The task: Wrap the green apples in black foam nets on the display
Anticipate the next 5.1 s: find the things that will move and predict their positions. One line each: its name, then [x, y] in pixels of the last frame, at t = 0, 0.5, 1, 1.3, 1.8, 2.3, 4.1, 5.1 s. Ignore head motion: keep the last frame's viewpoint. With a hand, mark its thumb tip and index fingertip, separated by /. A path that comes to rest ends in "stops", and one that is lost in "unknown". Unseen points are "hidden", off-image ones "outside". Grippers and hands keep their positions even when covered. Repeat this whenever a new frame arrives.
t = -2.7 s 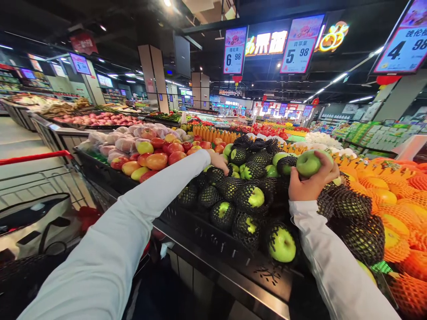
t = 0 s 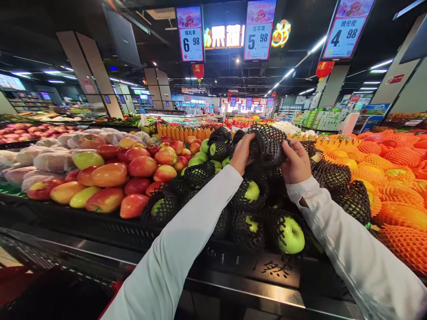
green apple: [270, 147] [268, 150] [268, 151] [270, 154] [273, 154] [265, 152] [277, 150] [277, 155]
black foam net: [268, 145] [275, 150] [273, 150] [274, 153] [277, 154] [272, 152] [283, 148] [285, 153]
right hand: [282, 143]/[283, 144] [282, 146]/[287, 137] [279, 148]/[275, 150] [267, 153]/[273, 140] [268, 155]/[281, 143] [272, 151]/[277, 147] [287, 141]/[278, 141] [293, 141]/[291, 145]

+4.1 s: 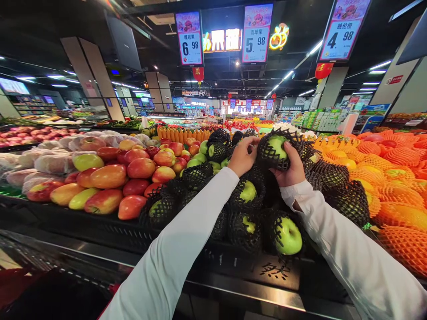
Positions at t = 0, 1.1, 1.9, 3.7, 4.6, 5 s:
green apple: [274, 150] [274, 155] [253, 136] [255, 149] stops
black foam net: [280, 148] [282, 154] [255, 132] [260, 145] stops
left hand: [262, 147]/[263, 146] [277, 176]/[275, 140] [265, 142]/[249, 132] unknown
right hand: [283, 141]/[275, 142] [290, 142]/[288, 146] [256, 160]/[271, 139] [248, 172]/[248, 176] [255, 164]/[254, 178] [255, 163]/[255, 178]

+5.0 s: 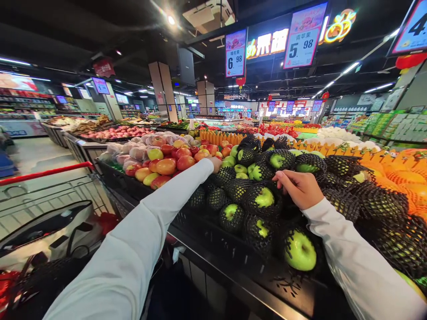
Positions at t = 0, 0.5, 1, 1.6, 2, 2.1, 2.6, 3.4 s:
green apple: hidden [218, 157] [272, 170] [282, 176] [283, 175] [287, 170] [314, 159] [303, 162]
black foam net: hidden hidden hidden hidden hidden hidden [249, 152] [283, 151]
left hand: [220, 171]/[221, 170] [218, 166]/[218, 151] [265, 183]/[276, 160] [228, 171]/[228, 168] [228, 180]/[229, 174] [229, 177]/[230, 172] [250, 144]/[251, 147] [281, 153]/[277, 152]
right hand: [275, 173]/[276, 187] [277, 173]/[278, 186] [266, 188]/[276, 157] [267, 184]/[280, 161] [267, 183]/[282, 160] [272, 177]/[290, 155] [298, 164]/[329, 140] [286, 166]/[306, 154]

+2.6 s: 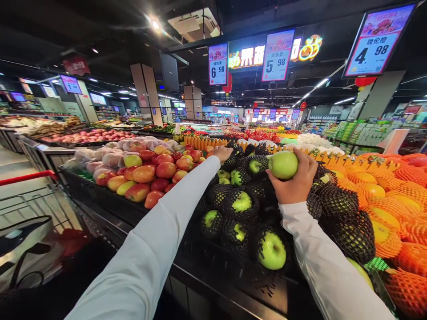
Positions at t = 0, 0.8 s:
black foam net: [232, 158] [258, 157]
left hand: [232, 150]/[233, 153] [256, 159]/[253, 159]
right hand: [271, 169]/[293, 148] [261, 171]/[278, 160]

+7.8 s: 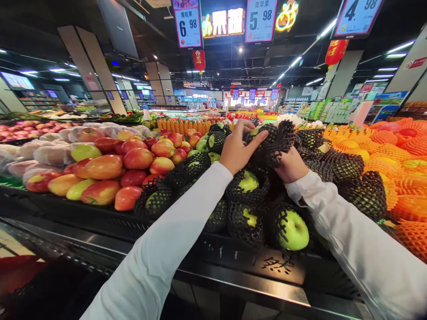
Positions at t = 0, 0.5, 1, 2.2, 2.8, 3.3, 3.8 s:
green apple: [264, 144] [268, 144] [268, 143] [282, 139] [253, 122] stops
black foam net: [273, 142] [276, 141] [276, 142] [288, 135] [255, 118] stops
left hand: [267, 132]/[257, 131] [254, 116]/[248, 132] unknown
right hand: [263, 149]/[264, 135] [266, 143]/[271, 137] [263, 148]/[270, 137] [294, 124]/[281, 124] [271, 138]/[274, 130] [268, 144]/[270, 132] [251, 159]/[265, 123]

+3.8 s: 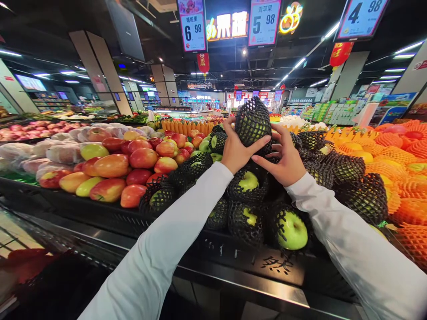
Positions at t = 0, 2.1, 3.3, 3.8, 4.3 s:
green apple: [253, 124] [222, 151] [223, 147] stops
black foam net: [253, 122] [223, 148] [223, 144] stops
left hand: [270, 139]/[240, 117] [221, 129]/[217, 129] unknown
right hand: [251, 160]/[266, 125] [256, 154]/[258, 143] [256, 155]/[255, 153] [254, 156]/[254, 154] [254, 157]/[253, 156]

